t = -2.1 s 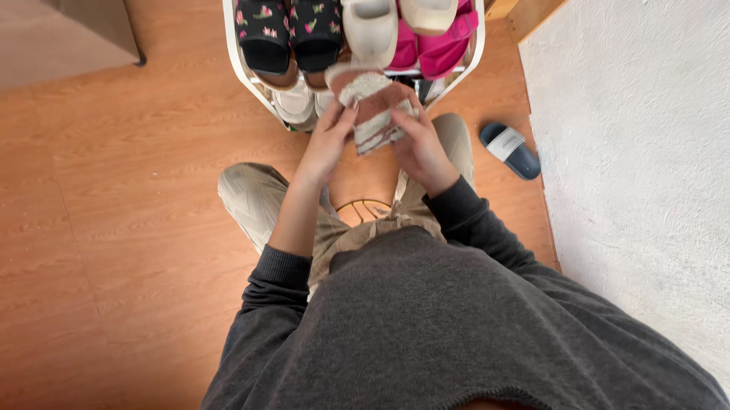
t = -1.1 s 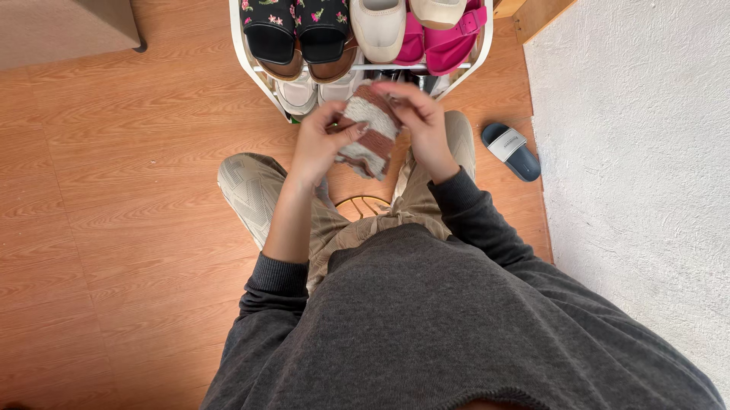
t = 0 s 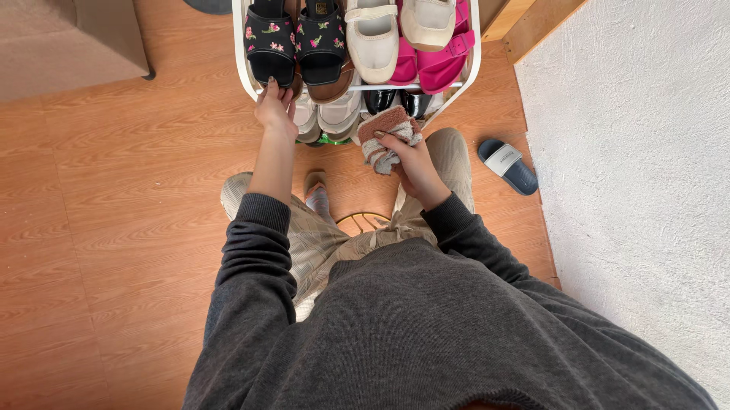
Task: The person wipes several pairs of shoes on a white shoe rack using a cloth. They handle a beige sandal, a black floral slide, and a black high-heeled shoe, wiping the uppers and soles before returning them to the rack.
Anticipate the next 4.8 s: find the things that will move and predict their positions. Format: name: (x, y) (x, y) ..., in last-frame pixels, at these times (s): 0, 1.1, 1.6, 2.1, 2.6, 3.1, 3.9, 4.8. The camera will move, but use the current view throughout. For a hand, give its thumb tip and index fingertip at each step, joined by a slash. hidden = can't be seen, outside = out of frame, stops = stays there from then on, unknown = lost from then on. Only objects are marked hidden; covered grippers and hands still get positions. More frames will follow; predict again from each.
brown and white striped cloth: (388, 137) (383, 141) (411, 127) (438, 96) (423, 63) (424, 57) (379, 105) (367, 92)
black floral slide: (270, 36) (320, 113) (356, 115) (342, 118) (371, 125) (396, 141) (354, 78) (325, 61)
left hand: (272, 78)/(275, 82) (282, 91)/(273, 90) (362, 180)/(345, 122) (352, 165)/(356, 136) (372, 163)/(375, 156) (384, 187)/(386, 145) (364, 120)/(359, 116) (333, 90)/(354, 91)
right hand: (384, 137)/(386, 123) (388, 148)/(385, 112) (421, 127)/(395, 118) (434, 105)/(434, 82) (417, 86)/(432, 51) (424, 71)/(427, 38) (398, 116)/(381, 85) (357, 128)/(374, 79)

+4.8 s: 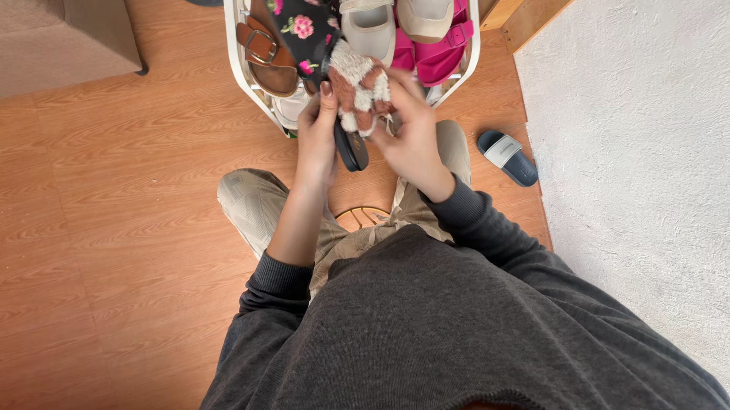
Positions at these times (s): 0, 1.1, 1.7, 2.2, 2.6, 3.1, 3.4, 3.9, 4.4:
brown and white striped cloth: (360, 89) (366, 100) (337, 144) (337, 152) (398, 57) (399, 60) (411, 59) (390, 84) (401, 42)
black floral slide: (318, 59) (334, 71) (274, 53) (283, 54) (329, 76) (348, 85) (371, 72) (354, 59) (335, 69)
left hand: (326, 88)/(349, 88) (331, 107)/(358, 109) (250, 74)/(295, 72) (263, 75)/(304, 70) (331, 107)/(342, 113) (359, 125)/(358, 121) (364, 118)/(344, 103) (384, 113)/(357, 80) (291, 121)/(336, 69)
right hand: (352, 126)/(368, 76) (364, 115)/(368, 73) (346, 158)/(338, 128) (343, 177)/(330, 134) (374, 82)/(411, 24) (380, 70)/(404, 32) (389, 59)/(415, 35) (376, 89)/(394, 69) (388, 61)/(403, 17)

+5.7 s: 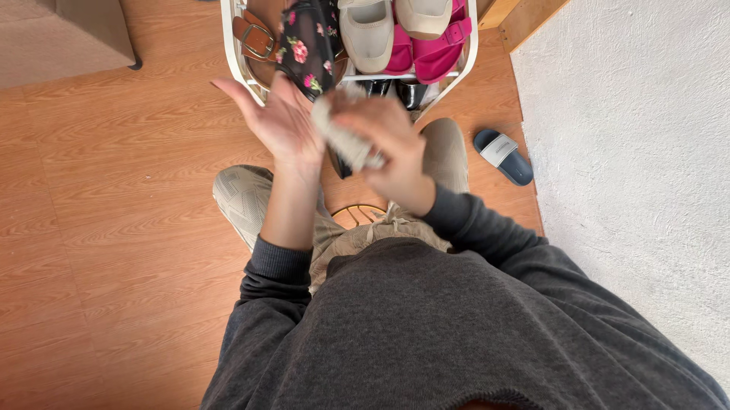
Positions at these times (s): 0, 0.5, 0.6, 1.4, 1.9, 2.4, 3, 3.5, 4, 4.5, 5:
brown and white striped cloth: (346, 131) (372, 127) (388, 98) (399, 76) (399, 82) (409, 80) (376, 76) (405, 53) (418, 45) (386, 79) (423, 42)
black floral slide: (313, 66) (345, 78) (353, 90) (308, 101) (310, 103) (315, 90) (347, 113) (365, 133) (368, 128) (338, 110) (358, 122)
left hand: (217, 83)/(304, 30) (244, 77)/(341, 42) (252, 76)/(355, 42) (348, 86)/(349, 79) (347, 89)/(346, 96) (355, 111)/(354, 105) (391, 147)/(353, 153) (386, 167)/(366, 176) (387, 161)/(365, 171) (363, 141)/(345, 153) (380, 170)/(359, 176)
right hand: (349, 142)/(340, 114) (355, 131)/(368, 113) (379, 102)/(389, 80) (389, 72)/(409, 45) (387, 81)/(402, 50) (406, 73)/(424, 34) (367, 80)/(386, 39) (382, 48)/(399, 36) (407, 29)/(424, 15) (382, 79)/(404, 47) (393, 54)/(401, 38)

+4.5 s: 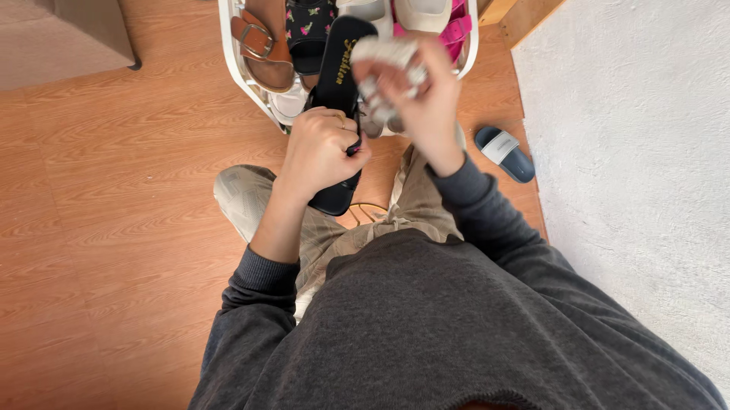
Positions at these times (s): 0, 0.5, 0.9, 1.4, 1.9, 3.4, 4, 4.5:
brown and white striped cloth: (386, 77) (423, 40) (412, 61) (389, 83) (413, 75) (404, 109) (399, 87) (387, 111)
black floral slide: (338, 108) (357, 121) (364, 86) (352, 104) (369, 111) (363, 83) (347, 77) (352, 49)
left hand: (362, 139)/(344, 151) (379, 168)/(358, 175) (388, 112)/(341, 50) (365, 122)/(356, 60) (374, 139)/(376, 77) (339, 105)/(329, 65) (317, 83)/(348, 66) (380, 90)/(304, 28)
right hand: (382, 77)/(404, 45) (393, 52)/(401, 36) (383, 77)/(420, 29) (389, 83)/(386, 51) (404, 86)/(407, 47) (378, 102)/(390, 81) (386, 93)/(397, 72) (381, 117)/(376, 89)

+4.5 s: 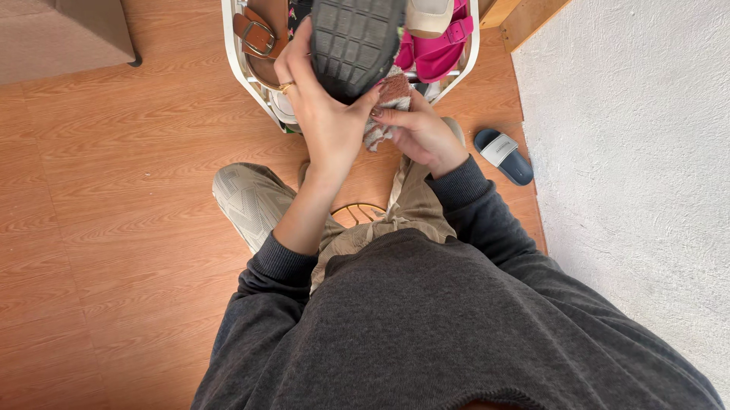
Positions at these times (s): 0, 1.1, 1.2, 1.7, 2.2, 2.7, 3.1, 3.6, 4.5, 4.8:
brown and white striped cloth: (388, 108) (425, 82) (445, 69) (414, 74) (361, 115) (476, 24) (456, 27) (463, 23) (390, 77) (422, 67)
black floral slide: (354, 46) (407, 46) (400, 52) (391, 61) (321, 42) (396, 75) (389, 82) (395, 83) (362, 50) (389, 59)
left hand: (381, 87)/(305, 23) (396, 108)/(355, 53) (399, 117)/(374, 70) (377, 113)/(389, 101) (302, 70)/(339, 61) (355, 135)/(380, 120) (358, 140)/(373, 125) (358, 136)/(374, 122) (356, 108)/(358, 107) (385, 129)/(373, 119)
right hand: (382, 114)/(378, 87) (419, 73)/(408, 54) (415, 71)/(426, 46) (399, 77)/(429, 34) (354, 143)/(360, 100) (462, 22)/outside (444, 35)/outside (448, 27)/outside (386, 95)/(399, 51) (408, 61)/(426, 50)

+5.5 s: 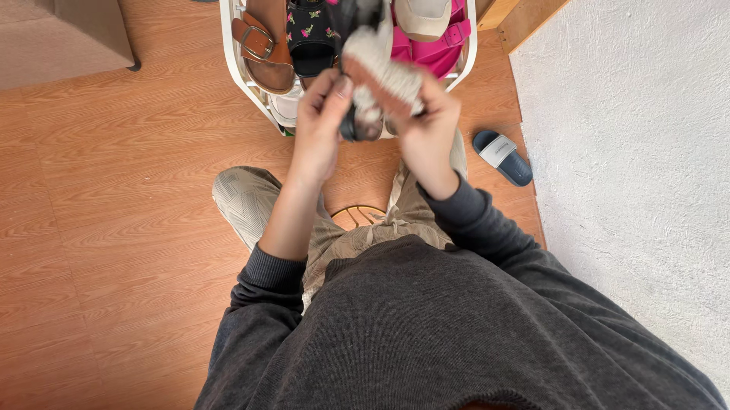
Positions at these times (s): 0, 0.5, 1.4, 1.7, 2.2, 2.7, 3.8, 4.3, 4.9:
brown and white striped cloth: (381, 75) (405, 96) (395, 76) (372, 79) (386, 91) (411, 91) (414, 126) (422, 124) (435, 119)
black floral slide: (356, 40) (356, 78) (343, 72) (319, 70) (272, 40) (267, 42) (252, 28) stops
glossy black high-heeled shoe: hidden hidden hidden hidden hidden (371, 92) (371, 92) (381, 90) (370, 124)
left hand: (344, 87)/(355, 86) (323, 119)/(335, 123) (357, 141)/(350, 143) (336, 129)/(338, 130) (271, 75)/(278, 81) (253, 56)/(261, 66) (390, 114)/(371, 93) (379, 107)/(372, 88) (354, 98)/(369, 110)
right hand: (385, 97)/(386, 72) (405, 111)/(402, 77) (403, 101)/(384, 87) (389, 104)/(365, 93) (405, 107)/(390, 100) (427, 109)/(412, 101) (415, 127)/(411, 122) (426, 129)/(421, 119) (448, 117)/(435, 111)

